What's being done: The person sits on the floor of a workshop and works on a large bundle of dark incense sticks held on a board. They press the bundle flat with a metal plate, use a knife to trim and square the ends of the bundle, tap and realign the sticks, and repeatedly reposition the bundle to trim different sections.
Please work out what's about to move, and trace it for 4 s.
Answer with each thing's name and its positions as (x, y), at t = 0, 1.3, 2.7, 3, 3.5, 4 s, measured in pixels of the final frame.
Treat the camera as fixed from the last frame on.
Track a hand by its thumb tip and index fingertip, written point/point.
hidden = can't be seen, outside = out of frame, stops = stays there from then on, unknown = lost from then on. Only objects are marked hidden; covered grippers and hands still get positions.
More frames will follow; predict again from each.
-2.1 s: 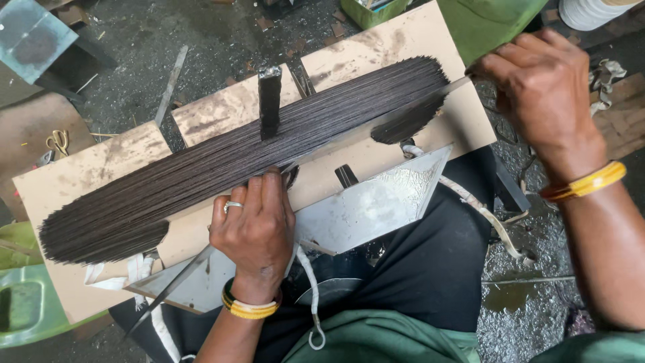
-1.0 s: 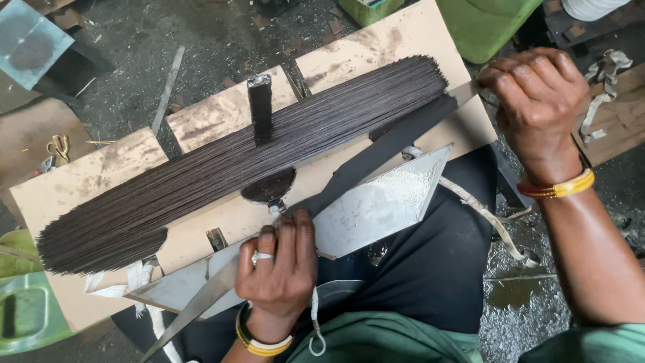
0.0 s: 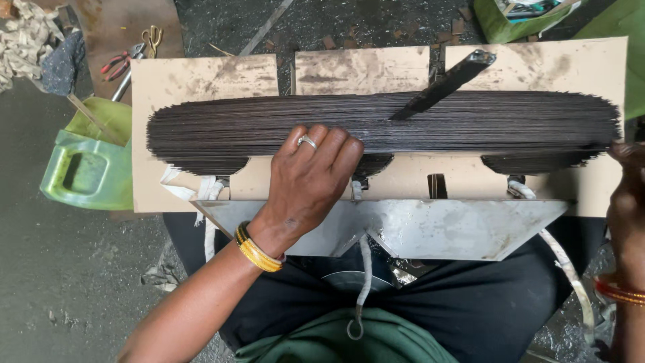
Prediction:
silver notched metal plate: (368, 216) (368, 216) (379, 214) (374, 212) (319, 177) (335, 176)
left hand: (346, 153)/(350, 152) (315, 170)/(345, 136) (342, 235)/(355, 219) (256, 222)/(264, 206) (146, 167)/(140, 159) (156, 172)/(148, 169)
right hand: (623, 149)/(614, 150) (487, 150)/(427, 170) (442, 239)/(465, 214) (444, 237)/(445, 229) (431, 196)/(430, 187) (452, 195)/(444, 177)

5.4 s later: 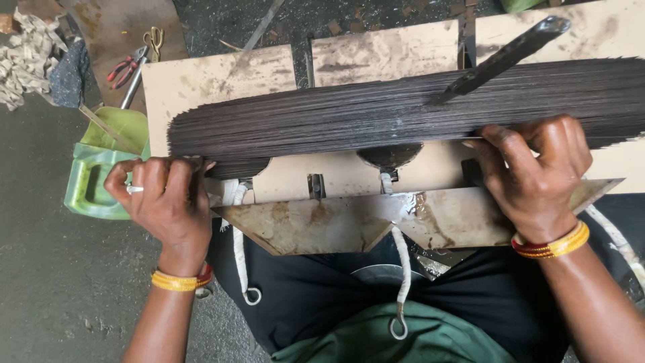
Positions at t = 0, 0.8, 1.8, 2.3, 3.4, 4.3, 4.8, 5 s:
silver notched metal plate: (388, 147) (410, 144) hidden hidden hidden hidden hidden hidden
brown-stained notched metal plate: (393, 210) (393, 210) (393, 210) (396, 207) (392, 212) (414, 202) (434, 142) (441, 143)
left hand: (202, 164)/(190, 167) (366, 149)/(372, 148) (305, 151)/(360, 165) (381, 252)/(368, 182) (378, 246)/(367, 194) (387, 210)/(406, 191) (403, 160)/(433, 129) (417, 166)/(455, 133)
right hand: (468, 143)/(490, 130) (472, 139)/(483, 142) (500, 162)/(471, 142) (414, 252)/(423, 184) (425, 248)/(441, 189) outside outside outside

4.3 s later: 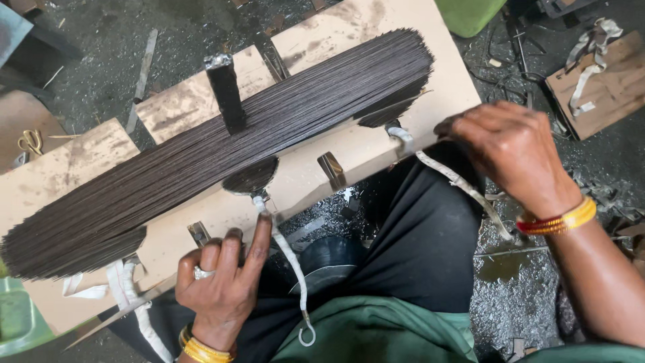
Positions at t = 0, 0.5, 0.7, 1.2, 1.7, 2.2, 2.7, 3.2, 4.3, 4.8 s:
brown-stained notched metal plate: (287, 212) (277, 154) (278, 155) (250, 162) (250, 160) hidden hidden hidden hidden hidden
left hand: (254, 232)/(261, 209) (242, 185)/(249, 150) (248, 187)/(256, 150) (219, 180)/(214, 177) (214, 175)/(211, 155) (217, 194)/(162, 127) (182, 190)/(172, 137) (204, 197)/(172, 143) (200, 206)/(156, 144) (199, 213)/(175, 154)
right hand: (465, 130)/(450, 127) (475, 71)/(461, 69) (462, 51)/(459, 56) (443, 61)/(428, 56) (427, 83)/(413, 54) (354, 132)/(301, 130) (372, 120)/(316, 138) (374, 139)/(313, 135) (323, 137)/(276, 151) (338, 135)/(292, 151)

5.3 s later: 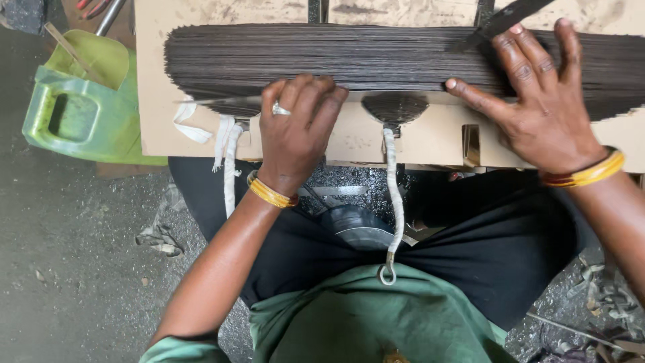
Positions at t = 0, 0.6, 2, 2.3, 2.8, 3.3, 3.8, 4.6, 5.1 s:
brown-stained notched metal plate: (388, 93) (402, 95) (404, 98) (414, 89) (406, 94) hidden hidden hidden hidden
left hand: (337, 106)/(343, 89) (346, 101)/(349, 96) (355, 100)/(360, 92) (393, 82)/(399, 79) (376, 85)/(386, 83) (377, 85)/(382, 55) (401, 80)/(396, 76) (393, 76)/(393, 69) (379, 101)/(400, 14)
right hand: (492, 92)/(449, 84) (462, 105)/(461, 99) (565, 109)/(571, 109) (607, 86)/(588, 82) (578, 100)/(586, 102) (537, 134)/(529, 70) (540, 121)/(510, 90) (537, 113)/(508, 82) (533, 118)/(493, 93)

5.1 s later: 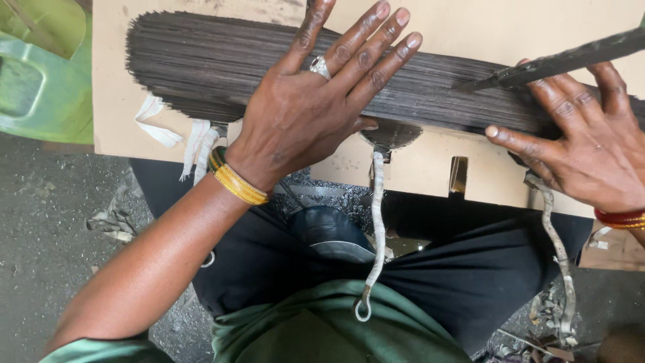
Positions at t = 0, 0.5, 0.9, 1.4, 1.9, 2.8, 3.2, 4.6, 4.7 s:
left hand: (372, 124)/(410, 41) (363, 95)/(405, 47) (337, 105)/(369, 47) (212, 151)/(213, 100) (394, 119)/(431, 34) (395, 133)/(433, 62) (412, 125)/(454, 49) (355, 125)/(395, 71) (350, 128)/(390, 74)
right hand: (519, 157)/(485, 126) (525, 163)/(491, 137) (402, 303)/(418, 294) (316, 180)/(345, 170) (504, 155)/(487, 106) (513, 169)/(483, 139) (509, 172)/(475, 141) (475, 147)/(443, 123) (470, 148)/(439, 123)

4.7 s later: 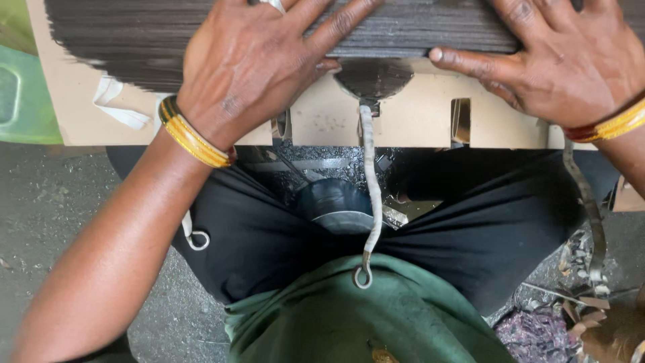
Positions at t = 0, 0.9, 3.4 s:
left hand: (326, 77)/outside (317, 51)/(379, 8) (341, 165)/(373, 137)
right hand: (471, 81)/(430, 55) (438, 74)/(393, 34) outside

